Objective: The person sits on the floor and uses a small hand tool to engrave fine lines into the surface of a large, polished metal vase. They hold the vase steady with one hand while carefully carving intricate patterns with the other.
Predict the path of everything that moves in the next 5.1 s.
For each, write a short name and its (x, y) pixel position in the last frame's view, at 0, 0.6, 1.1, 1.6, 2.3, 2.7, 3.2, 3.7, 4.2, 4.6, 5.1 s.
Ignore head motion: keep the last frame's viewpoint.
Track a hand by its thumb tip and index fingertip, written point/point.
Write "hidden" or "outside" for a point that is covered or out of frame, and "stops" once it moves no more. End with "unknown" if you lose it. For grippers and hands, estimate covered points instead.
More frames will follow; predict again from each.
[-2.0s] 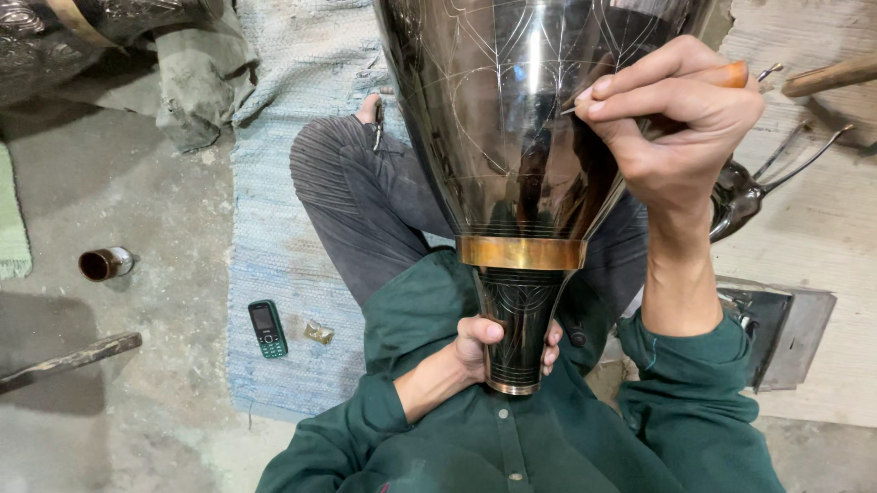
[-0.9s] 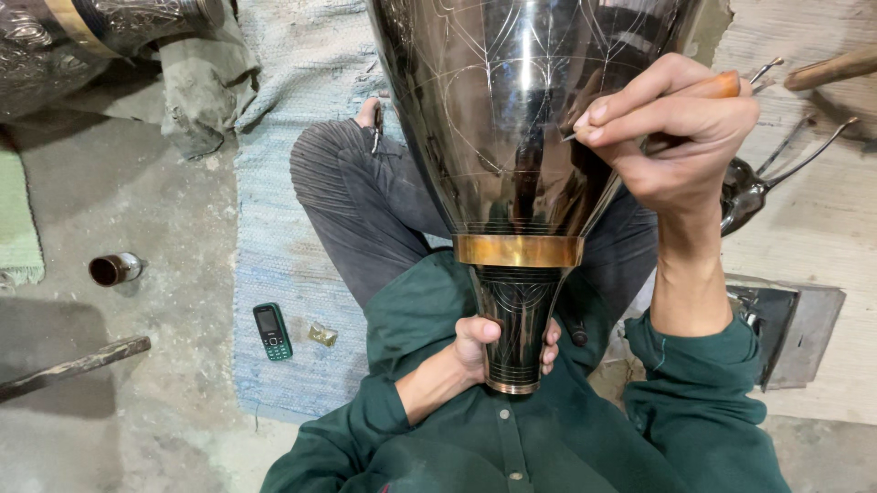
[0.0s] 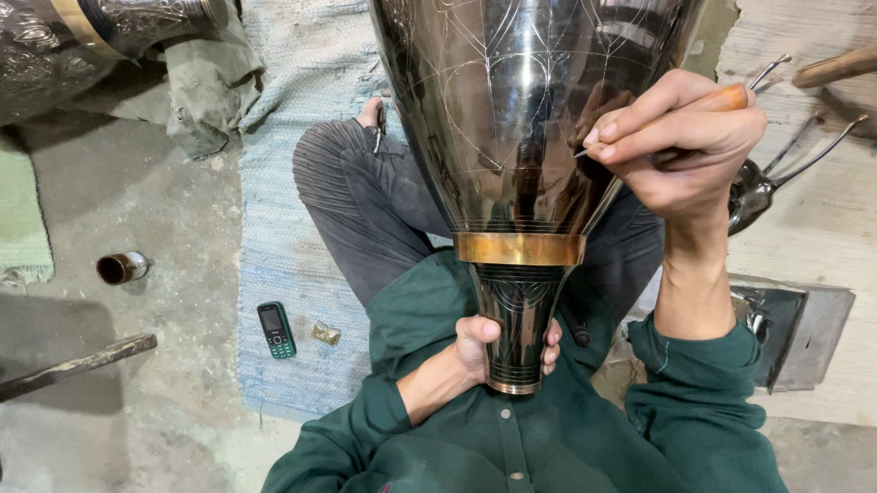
orange-handled engraving tool: (662, 123) (662, 135) (709, 75) (695, 69) (697, 69) (697, 69) (698, 65) (695, 72) (693, 72) (700, 81) (696, 84)
left hand: (492, 329)/(549, 319) (487, 329)/(545, 316) (480, 341)/(543, 329) (483, 341)/(541, 347) (482, 339)/(544, 331) (482, 338)/(542, 338) (481, 338)/(543, 334) (481, 338)/(542, 336) (480, 339)/(541, 335) (481, 340)/(542, 333) (481, 340)/(546, 327)
right hand: (597, 133)/(607, 145) (594, 147)/(612, 158) (654, 82)/(677, 88) (633, 79)/(653, 83) (634, 68)/(652, 82) (635, 72)/(651, 85) (633, 71)/(652, 83) (634, 73)/(649, 86) (630, 75)/(647, 85) (637, 81)/(655, 96) (634, 82)/(654, 93)

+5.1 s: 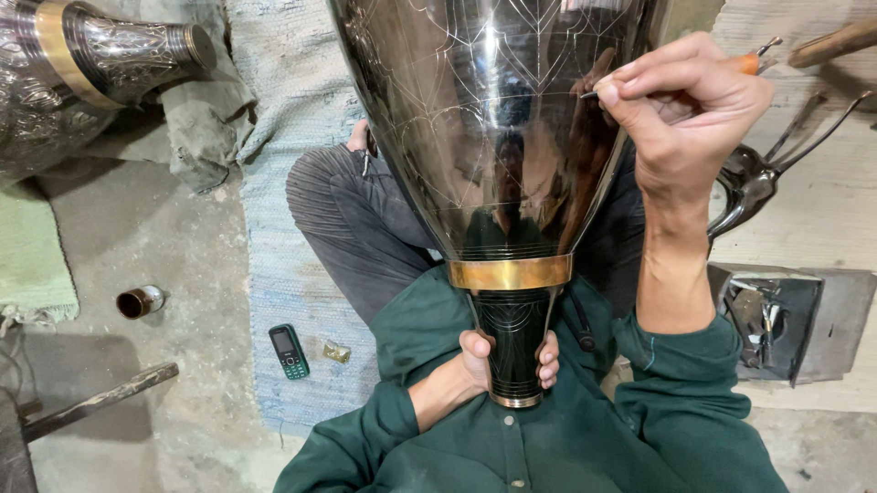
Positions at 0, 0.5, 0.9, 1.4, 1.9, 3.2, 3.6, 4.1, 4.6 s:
orange-handled engraving tool: (670, 78) (671, 94) (670, 104) (669, 111) (666, 119) (664, 138) (660, 150) (652, 161) (653, 165)
right hand: (607, 82)/(628, 91) (613, 93)/(631, 104) (609, 98)/(626, 116) (610, 104)/(627, 122) (613, 106)/(630, 120) (614, 124)/(631, 136) (610, 133)/(628, 147) (604, 145)/(624, 160) (606, 148)/(622, 163)

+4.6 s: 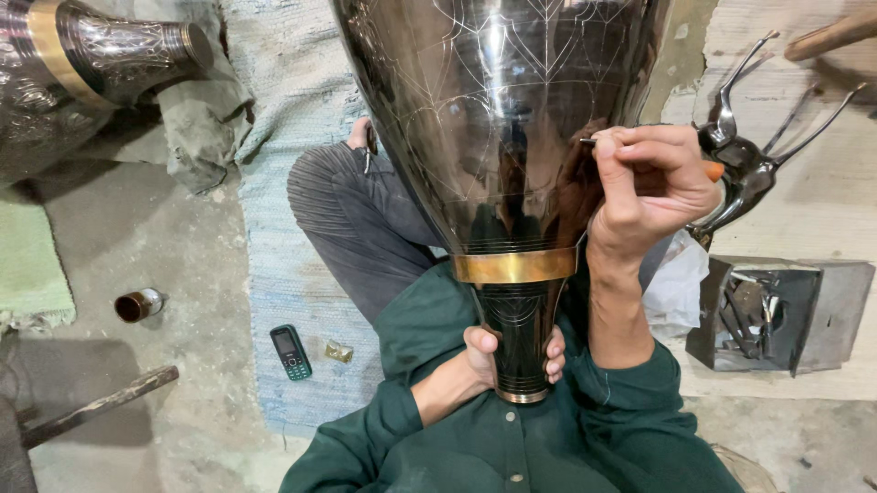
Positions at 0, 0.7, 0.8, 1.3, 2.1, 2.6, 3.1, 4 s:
orange-handled engraving tool: (652, 156) (640, 172) (638, 175) (628, 189) (652, 178) (682, 167) (679, 163) (671, 159)
left hand: (488, 342)/(554, 326) (488, 341)/(553, 319) (488, 341)/(553, 320) (489, 341)/(553, 323) (539, 342)/(587, 321) (565, 353)/(590, 308) (561, 351)/(577, 324) (564, 351)/(580, 324)
right hand: (604, 140)/(621, 154) (591, 153)/(606, 170) (588, 155)/(604, 172) (574, 169)/(590, 189) (611, 161)/(624, 167) (659, 143)/(676, 139) (650, 139)/(664, 138) (633, 138)/(648, 140)

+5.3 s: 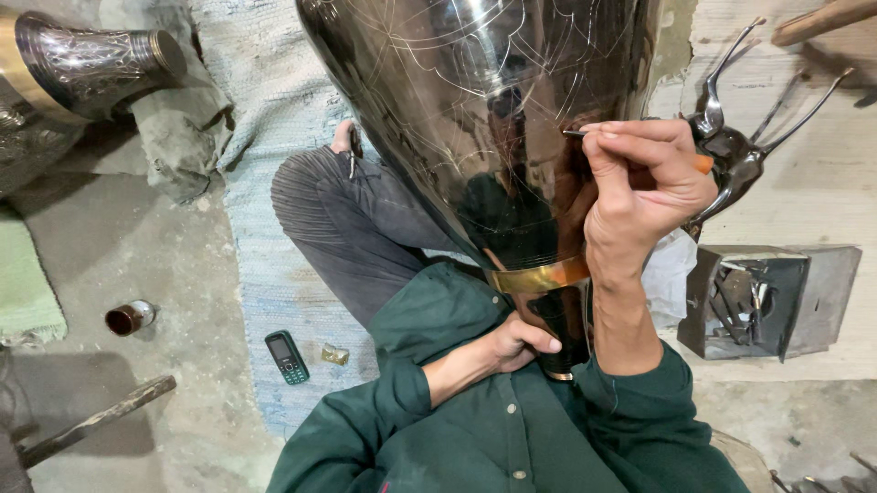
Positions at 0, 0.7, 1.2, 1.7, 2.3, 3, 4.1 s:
orange-handled engraving tool: (640, 148) (648, 147) (670, 175) (669, 178) (674, 171) (676, 176) (665, 172)
left hand: (552, 345)/(571, 318) (563, 345)/(583, 313) (604, 310)/(613, 302) (608, 315)/(618, 308) (613, 316)/(621, 308) stops
right hand: (587, 133)/(602, 137) (600, 137)/(614, 140) (633, 147)/(650, 146) (634, 149)/(650, 147) (640, 142)/(655, 141) (638, 147)/(654, 146) (623, 146)/(637, 148)

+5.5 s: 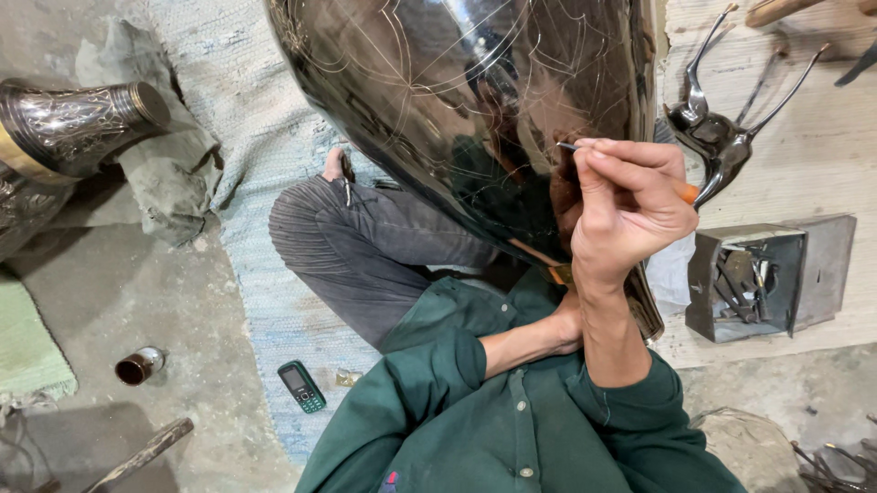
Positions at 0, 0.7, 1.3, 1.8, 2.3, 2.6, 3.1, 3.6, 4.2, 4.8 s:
large polished metal vase with brass band: (493, 134) (492, 131) (461, 130) (452, 133) (448, 139) stops
orange-handled engraving tool: (629, 168) (685, 174) (693, 237) (644, 106) (589, 67) (588, 65) (593, 65) (602, 76) (603, 92) (605, 101)
left hand: (617, 307)/(619, 294) (601, 327)/(614, 286) (509, 342)/(536, 318) (464, 348)/(497, 330) stops
right hand: (578, 151)/(589, 155) (646, 162)/(663, 166) (653, 230)/(673, 223) (585, 127)/(597, 110) (523, 103)/(523, 81) (529, 95)/(536, 105) (530, 91)/(547, 110) (532, 97)/(553, 115) (535, 99)/(555, 119) (537, 107)/(559, 126)

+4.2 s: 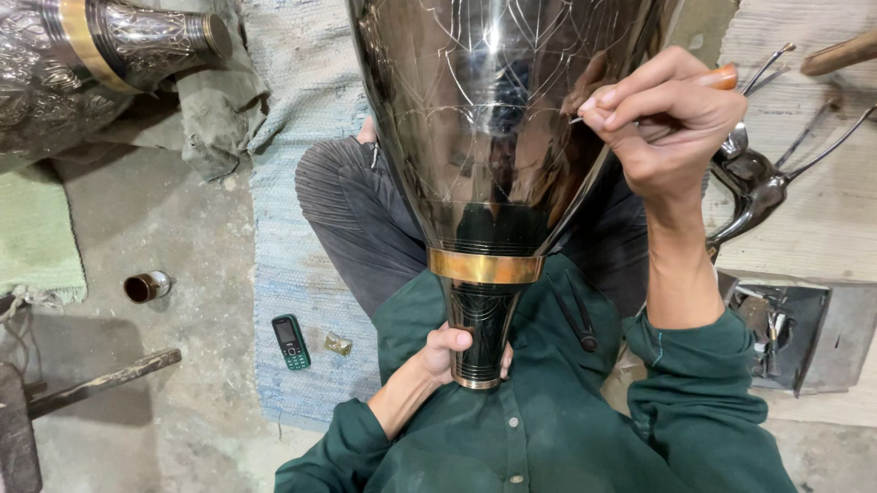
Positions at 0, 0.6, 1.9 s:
large polished metal vase with brass band: (495, 137) (497, 137) (509, 113)
orange-handled engraving tool: (655, 97) (655, 107) (710, 175)
left hand: (465, 338)/(503, 332) (466, 337)/(504, 332) (490, 355)/(521, 329)
right hand: (590, 95)/(606, 116) (590, 103)/(608, 124) (669, 165)/(693, 167)

